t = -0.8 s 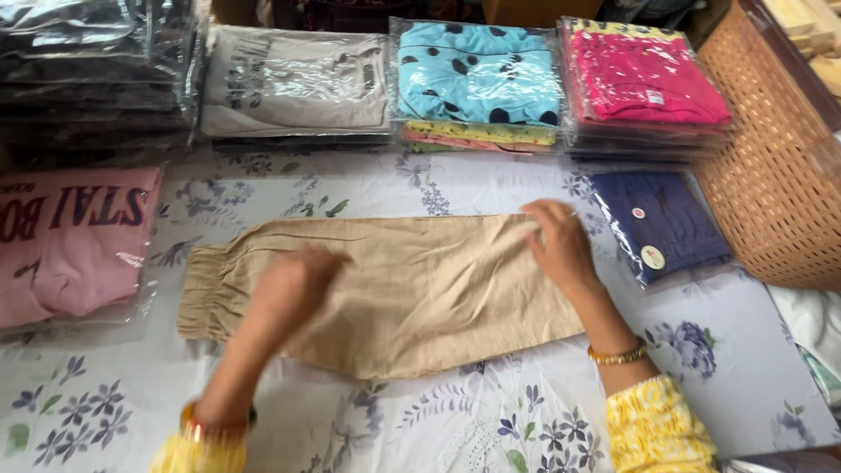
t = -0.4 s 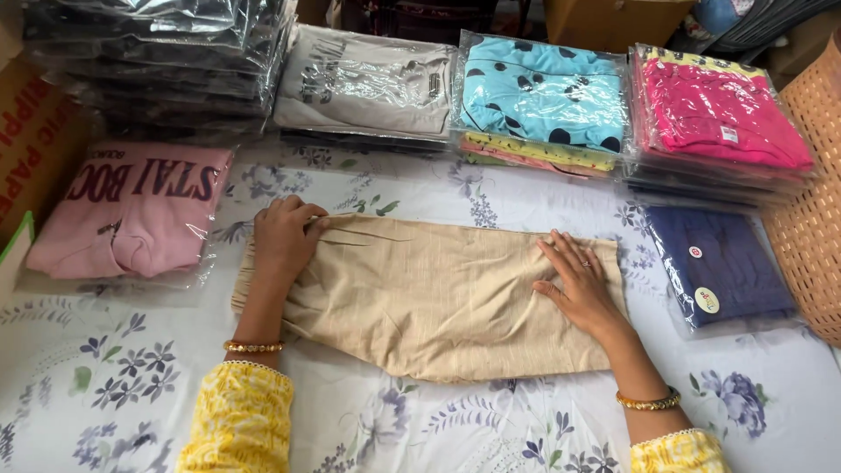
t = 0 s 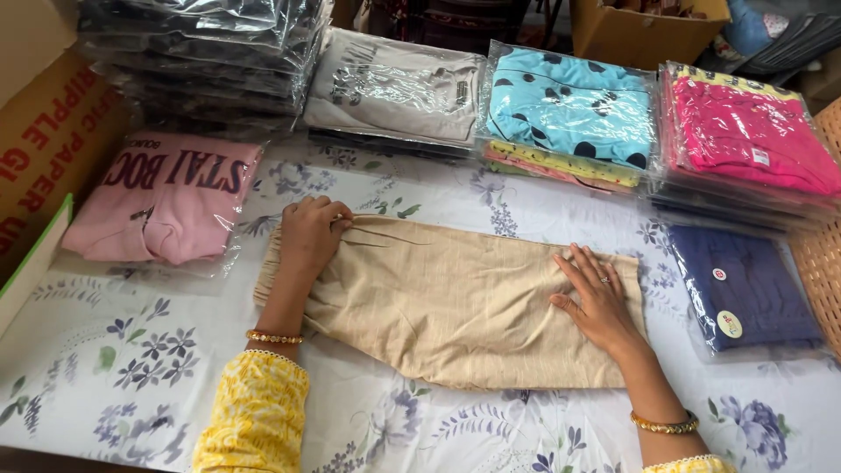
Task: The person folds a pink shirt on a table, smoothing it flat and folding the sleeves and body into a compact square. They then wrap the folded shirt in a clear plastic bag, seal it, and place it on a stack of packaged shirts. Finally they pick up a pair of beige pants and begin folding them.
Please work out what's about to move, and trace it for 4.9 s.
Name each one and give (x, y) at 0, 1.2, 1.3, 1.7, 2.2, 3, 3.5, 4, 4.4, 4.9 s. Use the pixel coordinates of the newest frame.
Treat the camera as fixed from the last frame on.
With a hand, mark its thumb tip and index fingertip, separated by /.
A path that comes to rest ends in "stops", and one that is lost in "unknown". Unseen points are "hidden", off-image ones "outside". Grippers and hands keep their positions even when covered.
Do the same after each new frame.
beige pants: (453, 305) (447, 286) (445, 288) (444, 288) (432, 289) (417, 288) (418, 292) (387, 293) (389, 299) (355, 292)
left hand: (351, 224)/(347, 216) (480, 336)/(486, 269) (471, 345)/(475, 283) (431, 298)/(424, 245) (531, 269)/(550, 267) (583, 304)/(594, 265) (559, 298)/(573, 280) (442, 275)/(455, 256) (447, 308)/(438, 252) (292, 289)/(300, 228)
right hand: (550, 299)/(557, 257) (501, 325)/(506, 277) (488, 345)/(492, 291) (619, 314)/(651, 279) (598, 315)/(616, 270) (574, 369)/(554, 332) (582, 344)/(602, 301) (452, 318)/(463, 243) (472, 280)/(476, 243) (493, 273)/(498, 244)

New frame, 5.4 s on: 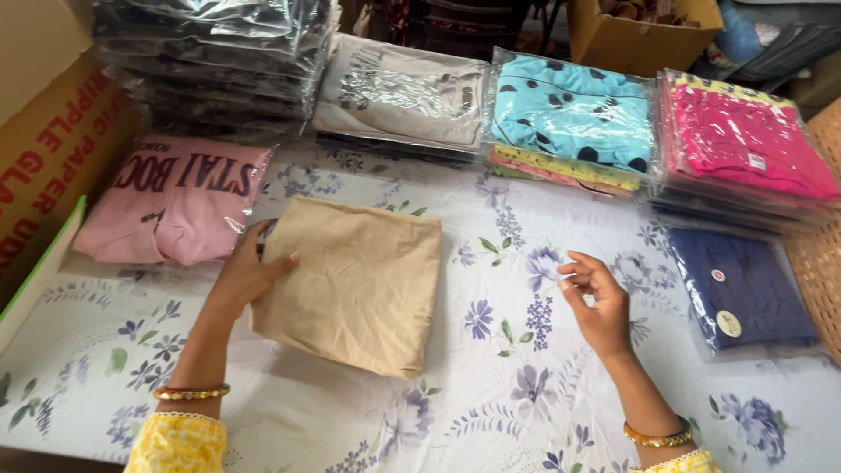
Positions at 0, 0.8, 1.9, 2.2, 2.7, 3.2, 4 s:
beige pants: (350, 284) (485, 240) (478, 249) (483, 248) (475, 252) (473, 260) (467, 263)
left hand: (297, 262)/(273, 224) (494, 305)/(536, 256) (486, 292)/(484, 270) (506, 336)/(510, 291) (482, 305)/(480, 271) (454, 210)/(460, 192) (398, 206)/(408, 194)
right hand: (561, 284)/(568, 255) (598, 283)/(599, 268) (550, 301)/(561, 290) (564, 293)/(570, 275) (529, 327)/(520, 302) (491, 251)/(491, 219) (481, 255)/(482, 231)

